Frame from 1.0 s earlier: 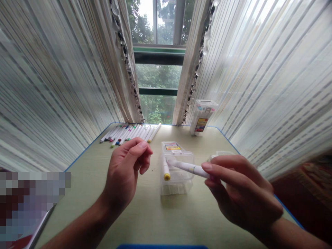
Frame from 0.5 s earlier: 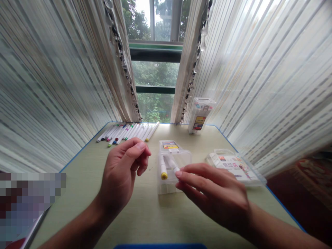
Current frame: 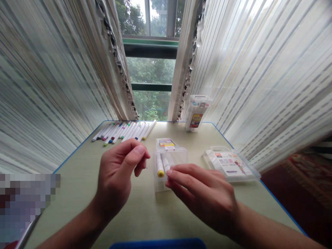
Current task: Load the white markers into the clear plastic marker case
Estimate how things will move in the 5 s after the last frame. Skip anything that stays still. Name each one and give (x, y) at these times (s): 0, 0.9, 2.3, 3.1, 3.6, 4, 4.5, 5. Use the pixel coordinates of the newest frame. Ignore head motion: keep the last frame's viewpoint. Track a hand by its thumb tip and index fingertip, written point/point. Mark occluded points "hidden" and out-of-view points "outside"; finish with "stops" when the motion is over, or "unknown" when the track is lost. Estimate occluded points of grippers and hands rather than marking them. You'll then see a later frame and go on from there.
left hand: (142, 147)/(148, 161) (152, 158)/(163, 171) (155, 161)/(163, 176) (154, 160)/(163, 175) (145, 149)/(149, 152) (149, 151)/(153, 154) (151, 152)/(155, 155) (149, 151)/(153, 154)
right hand: (172, 181)/(167, 176) (168, 178)/(165, 175) (171, 177)/(163, 169) (171, 180)/(163, 167) (190, 154)/(188, 150) (187, 159)/(180, 147) (188, 161)/(182, 154) (187, 160)/(181, 152)

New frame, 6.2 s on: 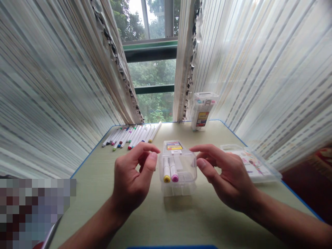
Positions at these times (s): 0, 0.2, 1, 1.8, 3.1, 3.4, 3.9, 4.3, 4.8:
white marker with yellow ends: (155, 132) (155, 132) (155, 132) (157, 136) (149, 140) (150, 127) hidden hidden (169, 168)
left hand: (153, 153)/(159, 157) (146, 146)/(152, 153) (151, 146)/(151, 140) (154, 150)/(151, 150) (149, 147)/(145, 149) (146, 140)/(148, 140) (143, 151)/(153, 147) (153, 163)/(169, 154) (143, 155)/(161, 161)
right hand: (197, 160)/(190, 155) (200, 154)/(191, 153) (203, 148)/(191, 151) (200, 152)/(191, 152) (200, 154)/(191, 158) (200, 150)/(191, 154) (213, 146)/(201, 145) (227, 156)/(223, 131) (217, 157)/(211, 147)

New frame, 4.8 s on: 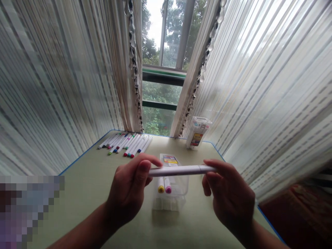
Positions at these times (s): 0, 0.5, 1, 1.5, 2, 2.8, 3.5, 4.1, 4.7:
white marker with yellow ends: (179, 171) (180, 172) (180, 174) (180, 174) (180, 176) (179, 177) (178, 178) (177, 178) (178, 173)
left hand: (148, 162)/(160, 171) (160, 175)/(163, 173) (161, 179)/(164, 176) (161, 178)/(165, 175) (162, 179)/(166, 176) (152, 180)/(164, 175) (152, 180)/(164, 175) (154, 181)/(165, 176) (150, 172)/(161, 170)
right hand: (208, 174)/(204, 164) (209, 173)/(203, 172) (213, 174)/(204, 172) (217, 174)/(203, 169) (214, 176)/(201, 173) (211, 176)/(198, 174) (211, 177)/(198, 176) (209, 179)/(197, 177) (210, 174)/(202, 171)

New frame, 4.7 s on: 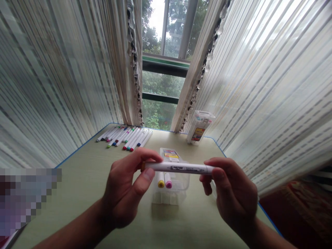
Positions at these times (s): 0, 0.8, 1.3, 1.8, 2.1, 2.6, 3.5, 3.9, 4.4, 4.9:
white marker with yellow ends: (179, 167) (183, 163) (182, 166) (181, 162) (181, 163) (181, 165) (180, 162) stops
left hand: (150, 167)/(161, 164) (155, 157)/(161, 159) (163, 164)/(160, 165) (159, 155)/(159, 159) (150, 152)/(159, 159) (164, 163)/(161, 164) (150, 147)/(157, 151) (149, 147)/(156, 153) (146, 148)/(155, 153) (144, 148)/(156, 154)
right hand: (213, 169)/(205, 166) (219, 159)/(207, 161) (203, 167)/(206, 167) (207, 166)/(204, 162) (216, 163)/(205, 162) (206, 164)/(204, 165) (222, 162)/(210, 162) (220, 162)/(208, 162) (220, 160)/(210, 161) (219, 154)/(209, 160)

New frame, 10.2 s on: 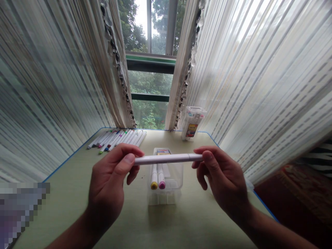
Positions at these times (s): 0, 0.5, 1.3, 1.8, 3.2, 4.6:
white marker with yellow ends: (168, 158) (168, 158) (170, 161) (170, 162) (169, 164) (168, 166)
left hand: (133, 153)/(141, 157) (134, 155)/(141, 158) (147, 161)/(145, 163) (143, 158)/(144, 161) (147, 159)/(146, 165) (140, 157)/(145, 166)
right hand: (204, 150)/(195, 154) (205, 152)/(196, 153) (194, 159)/(196, 159) (196, 158)/(196, 161) (195, 159)/(197, 164) (199, 159)/(196, 166)

